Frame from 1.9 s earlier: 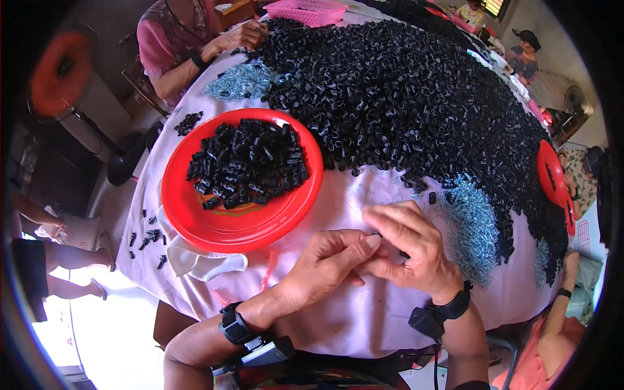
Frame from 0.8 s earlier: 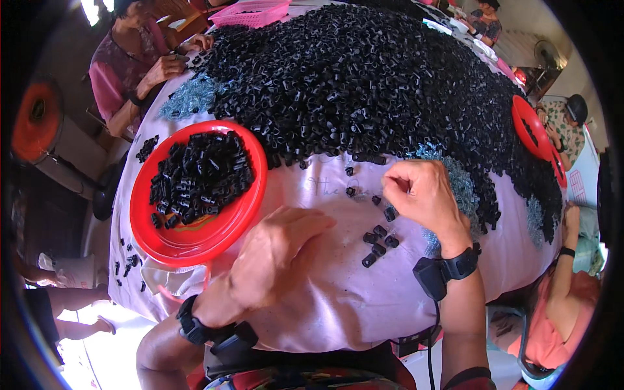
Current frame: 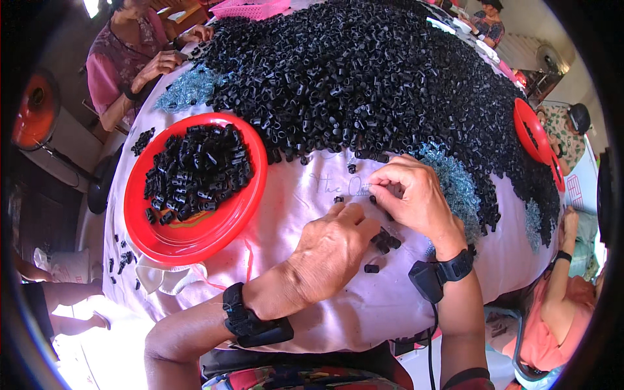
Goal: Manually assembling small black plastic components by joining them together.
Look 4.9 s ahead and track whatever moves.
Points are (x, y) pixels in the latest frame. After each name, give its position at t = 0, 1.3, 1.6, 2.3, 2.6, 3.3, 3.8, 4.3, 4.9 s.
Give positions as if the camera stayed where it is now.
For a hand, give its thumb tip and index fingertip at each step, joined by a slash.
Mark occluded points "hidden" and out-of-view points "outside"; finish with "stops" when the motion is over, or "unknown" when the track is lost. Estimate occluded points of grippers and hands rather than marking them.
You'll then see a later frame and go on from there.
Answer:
black plastic cord-lock barrel: hidden (340, 215) (342, 215) (321, 202) (325, 204) (332, 209) (335, 212) (334, 216) (331, 220)
small black plastic plunger: (338, 200) (338, 200) (338, 200) (338, 200) (341, 202) (345, 198) (336, 207) (335, 212) (333, 218)
left hand: (361, 247)/(369, 227) (332, 217)/(346, 212) (334, 217)/(350, 211) (316, 205)/(326, 197) (318, 207)/(329, 200) (326, 214)/(336, 202) (329, 215)/(336, 207) (333, 221)/(334, 213) (328, 234)/(327, 221)
right hand: (377, 186)/(378, 183) (364, 207)/(350, 195) (357, 210)/(344, 197) (353, 207)/(351, 195) (350, 208)/(344, 196) (355, 208)/(346, 193) (351, 210)/(340, 199) (347, 214)/(342, 205) (347, 216)/(338, 210)

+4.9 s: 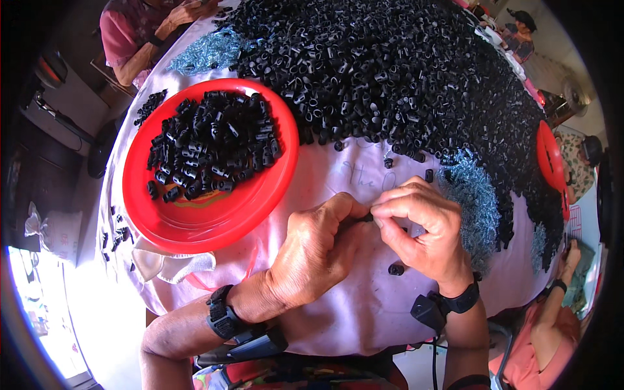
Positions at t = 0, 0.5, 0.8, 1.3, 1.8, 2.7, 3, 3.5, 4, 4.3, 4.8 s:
black plastic cord-lock barrel: (365, 217) (373, 209) (373, 206) (376, 206) (382, 215) (382, 223) (382, 226) (376, 221) (379, 221) (387, 217) (263, 140)
left hand: (358, 231)/(360, 218) (373, 220)/(364, 210) (372, 212)/(373, 211) (375, 209)/(380, 214) (370, 215)/(386, 226) (370, 223)/(389, 233) (370, 219)/(387, 224) (374, 226)/(378, 223) (367, 206)/(377, 220) (359, 196)/(375, 214) (235, 138)/(266, 130)
right hand: (382, 215)/(377, 208) (389, 213)/(381, 195) (381, 226)/(373, 192) (371, 228)/(370, 195) (370, 227)/(377, 192) (367, 236)/(370, 203) (365, 237)/(370, 195) (370, 232)/(366, 193) (366, 228)/(371, 193) (372, 224)/(380, 193) (419, 175)/(427, 177)

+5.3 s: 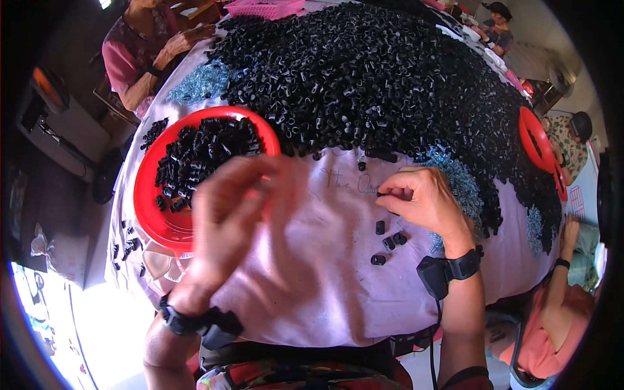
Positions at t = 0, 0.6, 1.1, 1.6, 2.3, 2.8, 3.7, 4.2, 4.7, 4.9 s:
black plastic cord-lock barrel: (380, 227) (353, 225) (343, 214) (344, 215) (343, 212) (338, 205) (345, 212) (342, 212) (343, 214) (343, 218)
small black plastic plunger: hidden (374, 225) (374, 225) (374, 225) (374, 225) (374, 225) (365, 211) (362, 215) (361, 218) (360, 224)
left hand: (270, 187)/(279, 164) (349, 236)/(354, 216) (339, 221)/(345, 209) (341, 228)/(340, 209) (342, 223)/(348, 204) (334, 213)/(342, 199) (340, 219)/(347, 206) (339, 217)/(345, 208) (340, 220)/(346, 210) (340, 227)/(344, 216)
right hand: (387, 199)/(388, 191) (374, 207)/(373, 201) (369, 195)/(369, 188) (355, 211)/(344, 197) (364, 211)/(346, 203) (366, 217)/(366, 207) (360, 207)/(353, 191) (356, 211)/(349, 199) (357, 209)/(350, 199) (356, 215)/(351, 206)

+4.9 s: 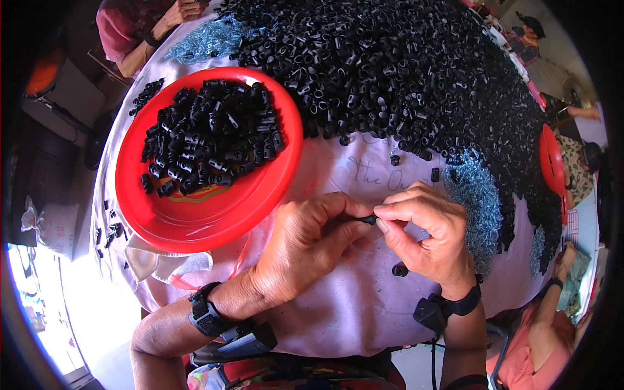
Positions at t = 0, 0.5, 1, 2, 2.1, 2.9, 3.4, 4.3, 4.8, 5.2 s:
black plastic cord-lock barrel: (368, 219) (367, 214) (372, 207) (381, 216) (381, 216) (379, 216) (378, 217) (383, 225) (378, 221) (383, 223)
left hand: (362, 229)/(367, 216) (358, 230)/(359, 215) (369, 214)/(369, 208) (376, 218)/(383, 229) (376, 218)/(383, 229) (377, 224)/(389, 232) (381, 219)/(389, 233) (374, 219)/(386, 231) (379, 229)/(378, 220) (356, 192)/(374, 215)
right hand: (383, 217)/(381, 208) (380, 219)/(380, 205) (375, 225)/(380, 196) (374, 227)/(379, 188) (374, 227)/(378, 189) (371, 232)/(372, 199) (363, 240)/(366, 191) (368, 237)/(377, 197) (375, 232)/(372, 194) (372, 229)/(380, 194)

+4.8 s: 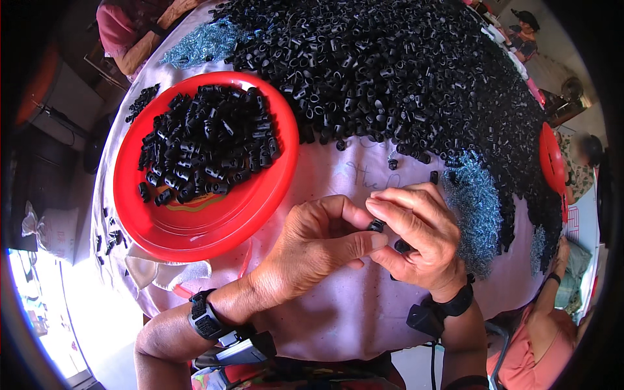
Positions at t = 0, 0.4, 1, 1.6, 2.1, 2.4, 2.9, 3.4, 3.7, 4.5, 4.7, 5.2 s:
black plastic cord-lock barrel: (375, 226) (381, 229) (298, 154) hidden hidden hidden hidden hidden hidden hidden hidden hidden
black plastic cord-lock barrel: hidden hidden (401, 246) (401, 246) (401, 246) (401, 246) (401, 246) (402, 245) (388, 218) (381, 208) (382, 209) (382, 200)
small metal spring: hidden hidden hidden hidden hidden hidden (404, 189) (417, 173) (409, 181) (387, 207) (387, 208) (387, 193)
left hand: (376, 235)/(376, 225) (354, 198)/(372, 220) (270, 159)/(316, 164) (365, 224)/(374, 212) (382, 218)/(385, 207) (384, 205)/(376, 210) (379, 195)/(369, 210) (394, 246)/(405, 228) (380, 232)/(388, 210) (372, 202)/(380, 205) (372, 205)/(380, 206) (369, 196)/(386, 198)
right hand: (373, 237)/(369, 200) (370, 234)/(377, 200) (427, 176)/(430, 176) (415, 219)/(419, 211) (398, 215)/(399, 213) (397, 212)/(398, 205) (421, 189)/(430, 179) (420, 181)/(421, 176) (413, 188)/(415, 180) (392, 213)/(394, 202) (395, 209)/(393, 196) (413, 189)/(401, 176)

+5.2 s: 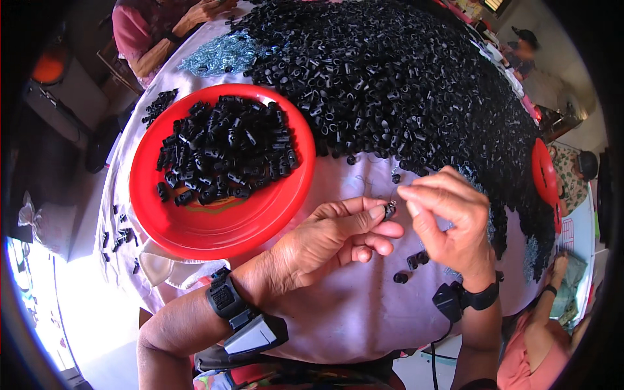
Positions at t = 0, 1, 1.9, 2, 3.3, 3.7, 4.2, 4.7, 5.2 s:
black plastic cord-lock barrel: (388, 210) (379, 202) (380, 203) (381, 203) (382, 204) (380, 203) stops
small black plastic plunger: (396, 177) (396, 177) (396, 177) (396, 177) (396, 177) (396, 181) (388, 193) (390, 192) (385, 195)
small metal spring: (392, 204) (381, 199) (382, 200) (383, 200) (383, 202) (380, 201) (380, 197) (381, 198) hidden
left hand: (377, 206)/(391, 209) (369, 202)/(380, 201) (369, 205)/(381, 199) (371, 205)/(383, 201) (371, 206)/(382, 200) (370, 205)/(377, 199) (368, 202)/(380, 195) stops
right hand: (415, 200)/(406, 189) (395, 199)/(386, 190) (395, 202)/(392, 192) (396, 201)/(394, 195) (399, 203)/(396, 195) (399, 187)/(396, 174) (395, 199)/(388, 179) (394, 197)/(390, 184) (393, 199)/(387, 185)

